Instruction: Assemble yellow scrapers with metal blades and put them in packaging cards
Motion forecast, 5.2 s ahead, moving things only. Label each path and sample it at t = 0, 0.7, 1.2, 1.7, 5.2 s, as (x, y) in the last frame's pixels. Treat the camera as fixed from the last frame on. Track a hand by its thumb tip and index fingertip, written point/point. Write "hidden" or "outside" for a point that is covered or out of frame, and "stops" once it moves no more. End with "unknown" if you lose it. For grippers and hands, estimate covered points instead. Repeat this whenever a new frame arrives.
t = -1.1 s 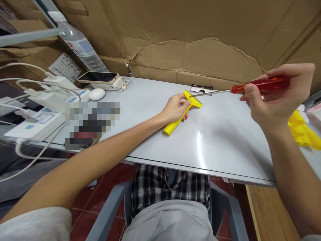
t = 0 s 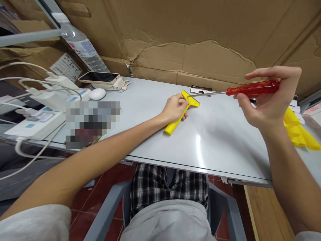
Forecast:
right hand: (234, 100)/(259, 72) (240, 100)/(251, 82) (240, 96)/(254, 80) (236, 93)/(252, 84) unknown

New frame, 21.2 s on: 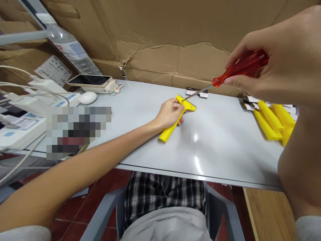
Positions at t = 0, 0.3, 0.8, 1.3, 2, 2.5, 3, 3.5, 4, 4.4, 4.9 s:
yellow scraper: (177, 119) (176, 117) (176, 114) (177, 113) (192, 113) (201, 109) (200, 112) (200, 112) (202, 108) (204, 108) (223, 97)
red-handled screwdriver: (220, 81) (231, 88) (219, 105) (211, 108) stops
black and white packaging card: (197, 93) (197, 93) (197, 93) (197, 93) hidden hidden (190, 78) (183, 103) (188, 106) (188, 108) (194, 117)
left hand: (184, 107)/(183, 106) (185, 105)/(182, 104) (181, 96)/(181, 95) (178, 90)/(181, 97) (184, 86)/(189, 99) (195, 98)/(192, 88) (185, 82)/(181, 81) (186, 112)/(191, 106) (187, 112)/(188, 93) (184, 114)/(189, 95) (188, 119)/(191, 115)
right hand: (218, 83)/(228, 70) (235, 95)/(237, 85) (221, 108)/(220, 106) (210, 104)/(212, 107) (186, 121)/(190, 119) (196, 114)/(200, 114) (195, 116)/(199, 115) (197, 114)/(197, 116) (198, 114)/(196, 114) (200, 113)/(201, 114) (215, 100)/(217, 102)

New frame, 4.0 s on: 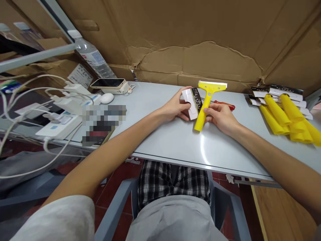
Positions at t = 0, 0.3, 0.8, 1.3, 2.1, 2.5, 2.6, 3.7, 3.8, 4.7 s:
yellow scraper: (206, 104) (207, 104) (226, 92) (222, 96) (220, 97) (214, 101) (213, 100) (210, 96) (211, 99) (200, 120)
black and white packaging card: (193, 103) (193, 105) (198, 113) (199, 107) (200, 109) (205, 113) (205, 115) (224, 87) (225, 86) (198, 98)
left hand: (192, 108)/(193, 91) (189, 110)/(193, 92) (192, 114)/(195, 111) (197, 103)/(192, 103) (199, 101)/(194, 102) (204, 108)/(200, 105) (207, 117)/(204, 107) (201, 115)/(195, 99) (201, 123)/(199, 105) (194, 100)/(192, 98)
right hand: (201, 109)/(201, 110) (203, 108)/(205, 109) (218, 96)/(220, 98) (212, 100)/(215, 100) (207, 102)/(208, 102) (204, 106)/(205, 107) (204, 105)/(206, 108) (224, 94)/(230, 95) (227, 92)/(235, 90) (197, 115)/(204, 102)

